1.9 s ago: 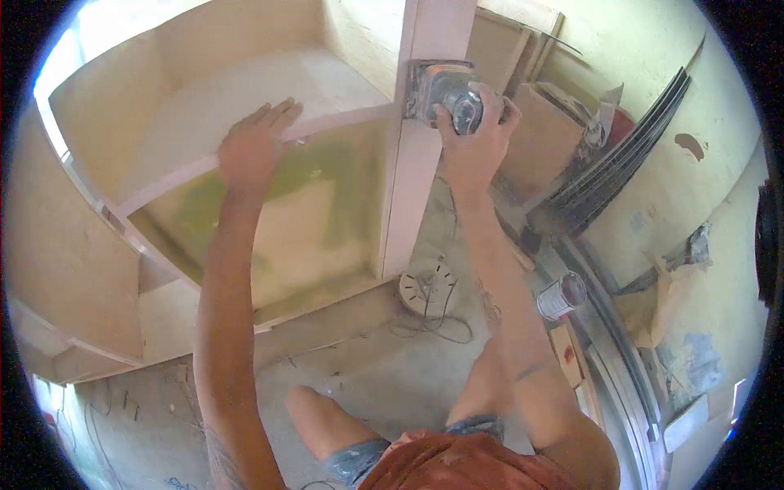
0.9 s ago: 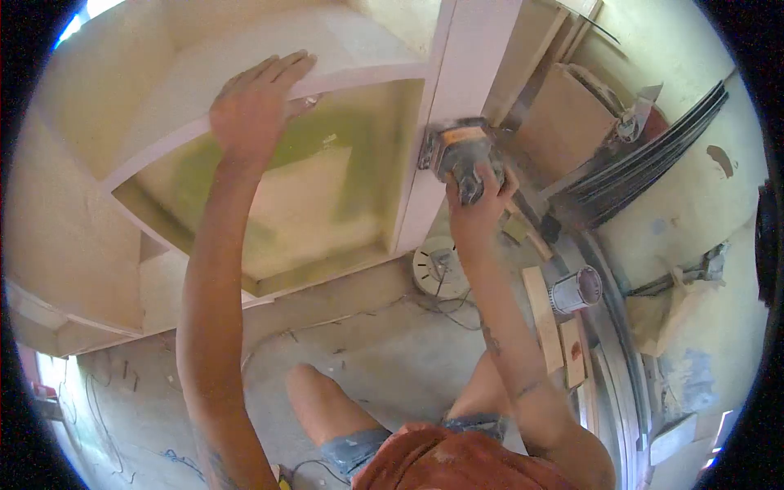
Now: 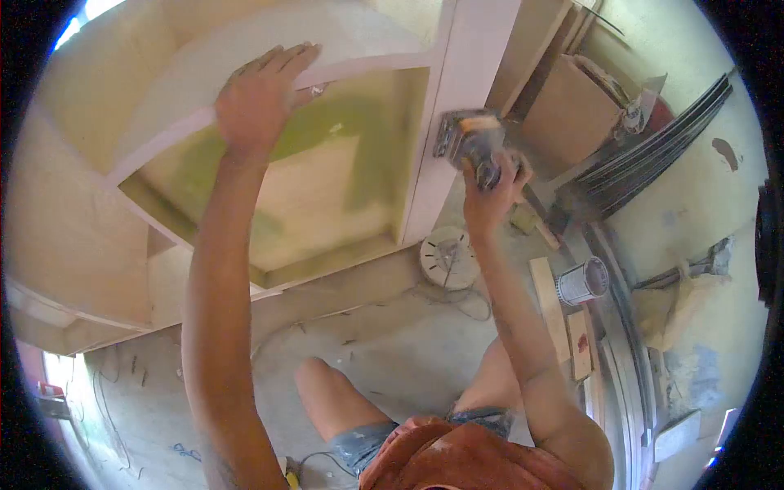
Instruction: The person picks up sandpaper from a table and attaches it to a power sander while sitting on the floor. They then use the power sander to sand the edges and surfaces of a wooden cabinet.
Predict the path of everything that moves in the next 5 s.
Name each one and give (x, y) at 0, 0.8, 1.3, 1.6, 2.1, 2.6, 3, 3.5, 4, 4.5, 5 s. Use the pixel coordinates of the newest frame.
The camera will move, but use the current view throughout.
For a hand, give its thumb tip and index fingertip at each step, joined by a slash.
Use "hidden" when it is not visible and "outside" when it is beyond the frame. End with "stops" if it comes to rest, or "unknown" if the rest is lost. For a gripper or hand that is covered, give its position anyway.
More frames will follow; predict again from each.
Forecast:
grey and orange power sander: (474, 145) (467, 152) (441, 212) (457, 188) outside outside outside outside outside outside hidden
right hand: (468, 163)/(499, 151) (453, 173)/(482, 157) (432, 232)/(450, 222) (448, 209)/(470, 197) outside unknown

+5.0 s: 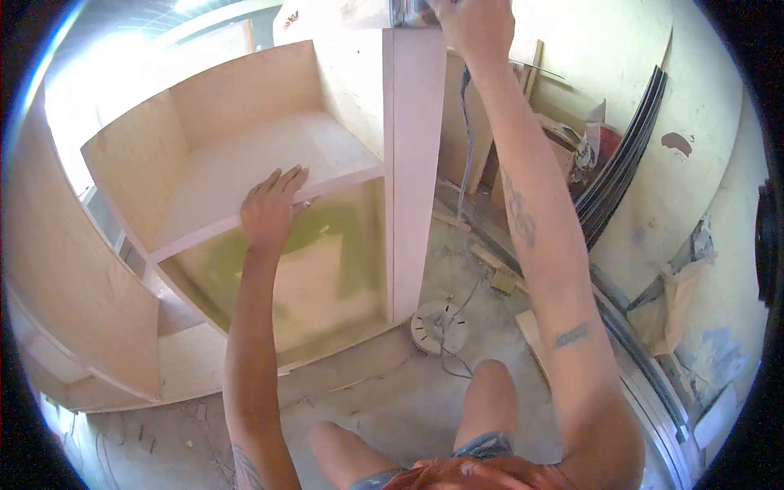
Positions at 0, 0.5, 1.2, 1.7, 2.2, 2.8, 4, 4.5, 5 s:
grey and orange power sander: (419, 10) (441, 95) (449, 63) (442, 152) (439, 31) (441, 145) outside outside outside
left hand: (304, 204)/(301, 170) (304, 204)/(302, 170) (304, 202)/(303, 168) (304, 202)/(303, 166) (303, 201)/(302, 167) (305, 201)/(302, 168) (233, 158)/(231, 105) (136, 173)/(128, 152) (139, 182)/(132, 150)
right hand: outside (440, 102)/(466, 73) (452, 68)/(473, 41) (443, 171)/(458, 148) outside (443, 165)/(459, 142) outside outside outside

